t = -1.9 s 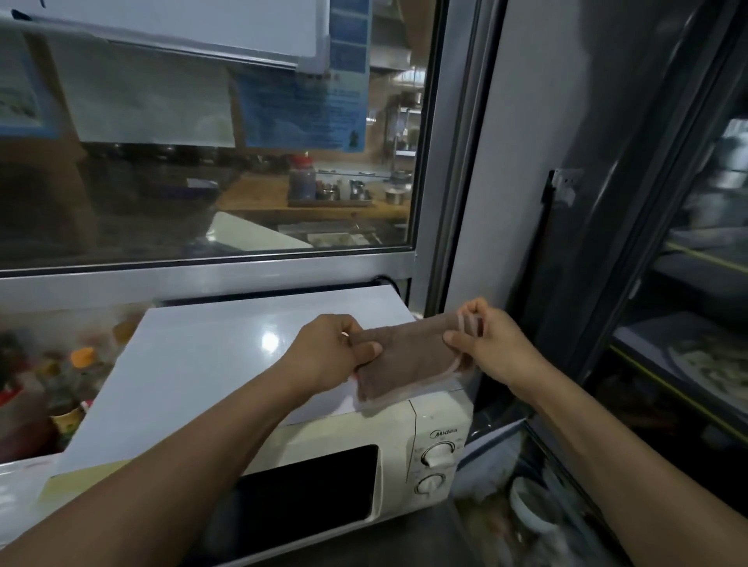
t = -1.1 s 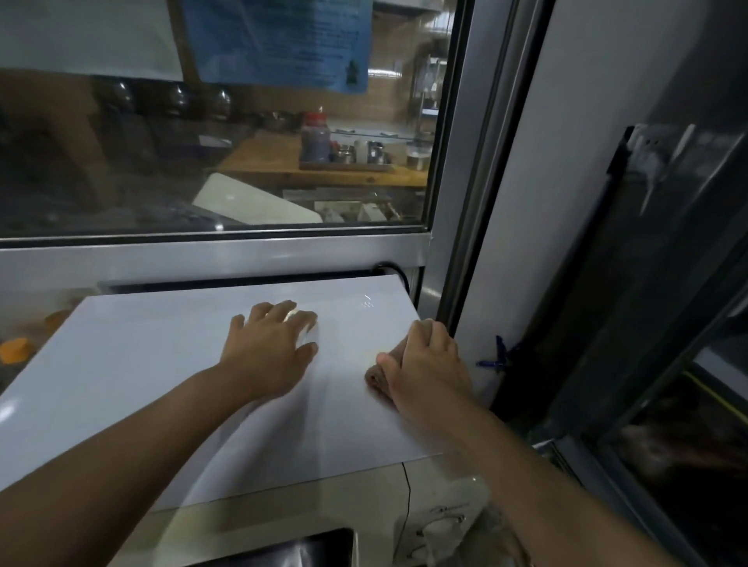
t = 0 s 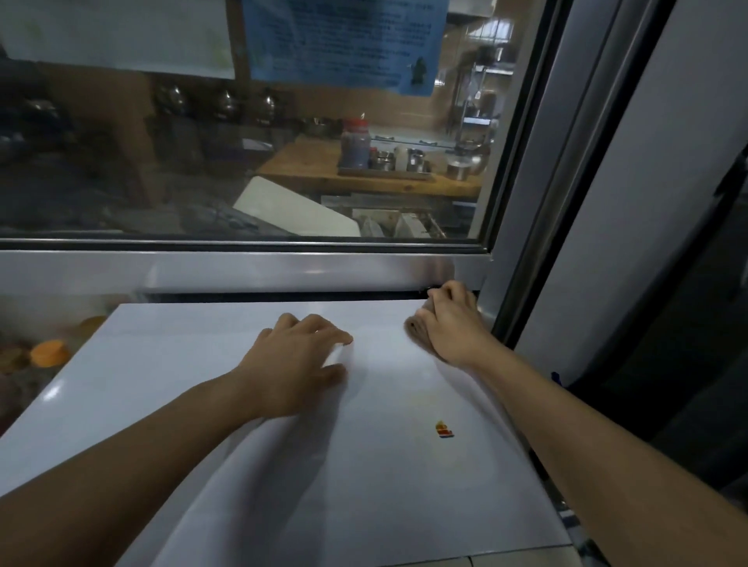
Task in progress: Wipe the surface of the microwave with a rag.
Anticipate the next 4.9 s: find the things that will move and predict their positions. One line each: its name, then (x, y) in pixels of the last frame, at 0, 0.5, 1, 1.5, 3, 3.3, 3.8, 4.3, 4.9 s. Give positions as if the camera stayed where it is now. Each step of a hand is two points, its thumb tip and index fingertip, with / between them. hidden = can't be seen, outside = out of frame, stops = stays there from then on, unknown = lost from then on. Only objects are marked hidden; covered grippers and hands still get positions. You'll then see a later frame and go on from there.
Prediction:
brown cleaning rag: (421, 325) (348, 328) (295, 331) (362, 332) (104, 340) outside (21, 437) (130, 384) (196, 406)
left hand: (349, 364)/(352, 331) (278, 346)/(276, 319) (279, 348)/(272, 324) (158, 380)/(149, 346) (51, 424)/(41, 359) outside outside (14, 456)/(35, 419) (91, 462)/(105, 415)
right hand: (421, 303)/(426, 300) (345, 307)/(345, 300) (291, 314)/(297, 307) (366, 318)/(358, 324) (97, 314)/(97, 326) (1, 432)/outside (16, 457)/(5, 422) (115, 402)/(122, 361) (207, 424)/(185, 393)

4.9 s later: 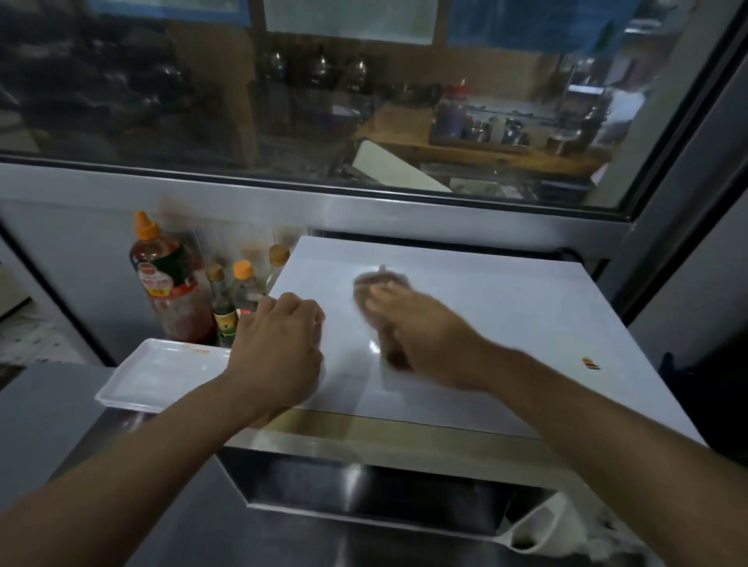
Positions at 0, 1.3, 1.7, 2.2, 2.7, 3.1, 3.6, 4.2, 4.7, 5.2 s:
brown cleaning rag: (381, 313) (554, 327) (614, 352) (587, 306) (637, 388) (503, 399) (405, 371) (308, 376) (277, 377) (280, 282)
left hand: (322, 336)/(325, 307) (428, 352)/(430, 337) (425, 356)/(428, 337) (424, 357)/(425, 338) (406, 369)/(404, 334) (374, 376)/(371, 351) (283, 386)/(288, 357) (238, 396)/(245, 364) (231, 398)/(233, 362) (212, 395)/(210, 348)
right hand: (391, 327)/(370, 304) (573, 339)/(545, 302) (612, 368)/(609, 324) (596, 305)/(600, 279) (645, 386)/(643, 332) (487, 428)/(480, 357) (405, 394)/(393, 368) (314, 399)/(293, 366) (274, 394)/(263, 343) (274, 285)/(270, 283)

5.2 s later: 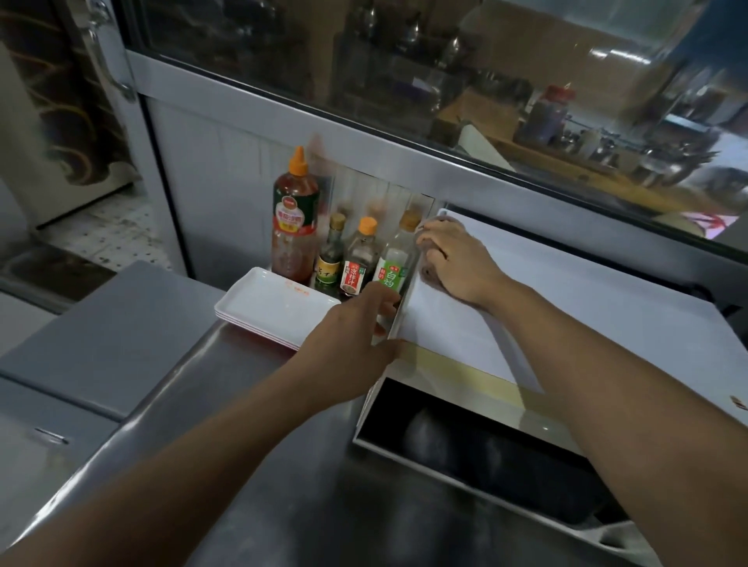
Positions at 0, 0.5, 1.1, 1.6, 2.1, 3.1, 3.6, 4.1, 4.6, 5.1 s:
brown cleaning rag: (430, 248) (390, 339) (440, 357) (564, 400) (538, 384) (747, 472) outside (744, 566) outside outside
left hand: (403, 337)/(402, 294) (363, 332)/(367, 295) (372, 355)/(381, 310) (467, 387)/(482, 351) (458, 394)/(479, 375) (631, 451)/(648, 432) (691, 461)/(685, 442) (694, 468)/(680, 441) (704, 473)/(681, 438) (706, 471)/(680, 439)
right hand: (428, 249)/(416, 246) (384, 368)/(384, 357) (427, 380)/(429, 342) (553, 427)/(559, 384) (517, 402)/(527, 369) (708, 493)/(722, 448) outside outside (703, 534)/outside outside

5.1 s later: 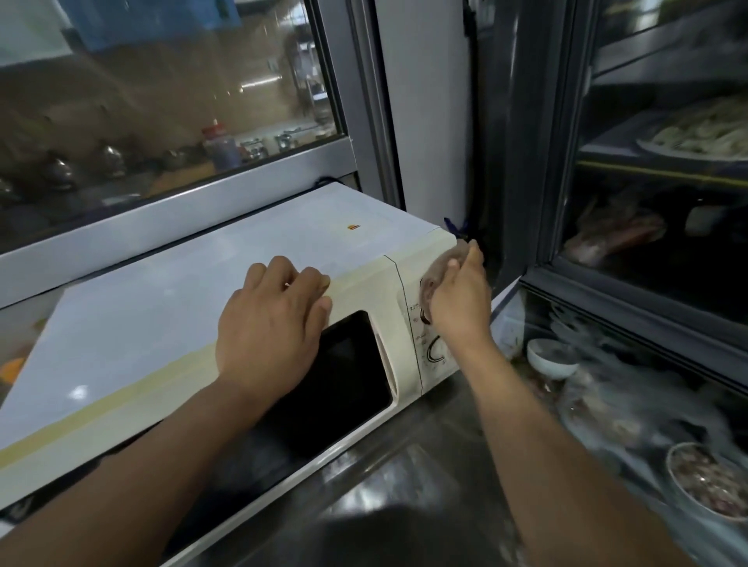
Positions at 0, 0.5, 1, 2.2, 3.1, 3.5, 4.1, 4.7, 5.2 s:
brown cleaning rag: (439, 274) (447, 299) (448, 333) (449, 332) (463, 365) (460, 358) (425, 390) (419, 351) (401, 329)
right hand: (454, 258)/(480, 234) (445, 283)/(446, 260) (449, 317)/(454, 310) (442, 331)/(452, 318) (466, 356)/(469, 354) (463, 348)/(470, 346) (428, 376)/(426, 363) (426, 339)/(418, 324) (415, 322)/(410, 301)

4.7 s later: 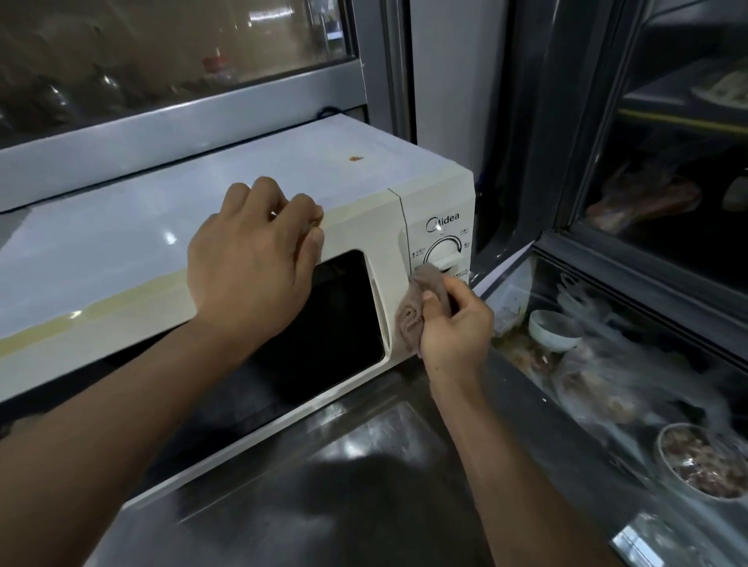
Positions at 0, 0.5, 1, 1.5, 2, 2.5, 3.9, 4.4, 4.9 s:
brown cleaning rag: (418, 304) (401, 277) (409, 298) (409, 306) (439, 298) (464, 311) (398, 367) (390, 284) (381, 259)
left hand: (306, 220)/(301, 212) (306, 222)/(302, 218) (306, 221)/(302, 217) (306, 221)/(303, 213) (305, 222)/(302, 211) (307, 220)/(300, 214) (308, 220)/(301, 213) (307, 224)/(305, 215) (291, 227)/(309, 211)
right hand: (427, 292)/(419, 275) (417, 270)/(414, 248) (426, 295)/(415, 285) (416, 309)/(419, 284) (447, 290)/(450, 273) (464, 292)/(475, 298) (409, 369)/(407, 363) (391, 279)/(404, 269) (363, 263)/(392, 247)

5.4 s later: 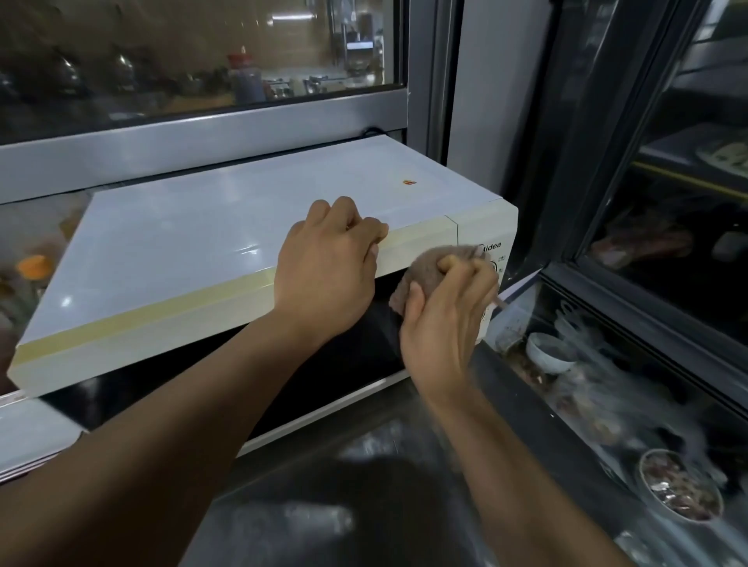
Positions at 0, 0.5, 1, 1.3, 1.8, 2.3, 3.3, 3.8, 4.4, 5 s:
brown cleaning rag: (432, 274) (428, 353) (434, 315) (424, 370) (446, 365) (486, 338) (483, 200) (411, 225) (335, 240) (346, 238)
left hand: (365, 241)/(372, 231) (367, 239)/(373, 223) (367, 240)/(369, 225) (368, 236)/(372, 223) (370, 238)/(372, 225) (372, 238)/(371, 229) (368, 239)/(375, 232) (244, 309)/(276, 267) (198, 319)/(206, 283) (62, 360)/(80, 328)
right hand: (416, 288)/(440, 269) (416, 348)/(435, 344) (422, 315)/(442, 301) (411, 364)/(427, 359) (446, 353)/(450, 354) (489, 325)/(492, 320) (479, 231)/(466, 218) (415, 267)/(399, 230) (332, 272)/(321, 262) (349, 277)/(342, 262)

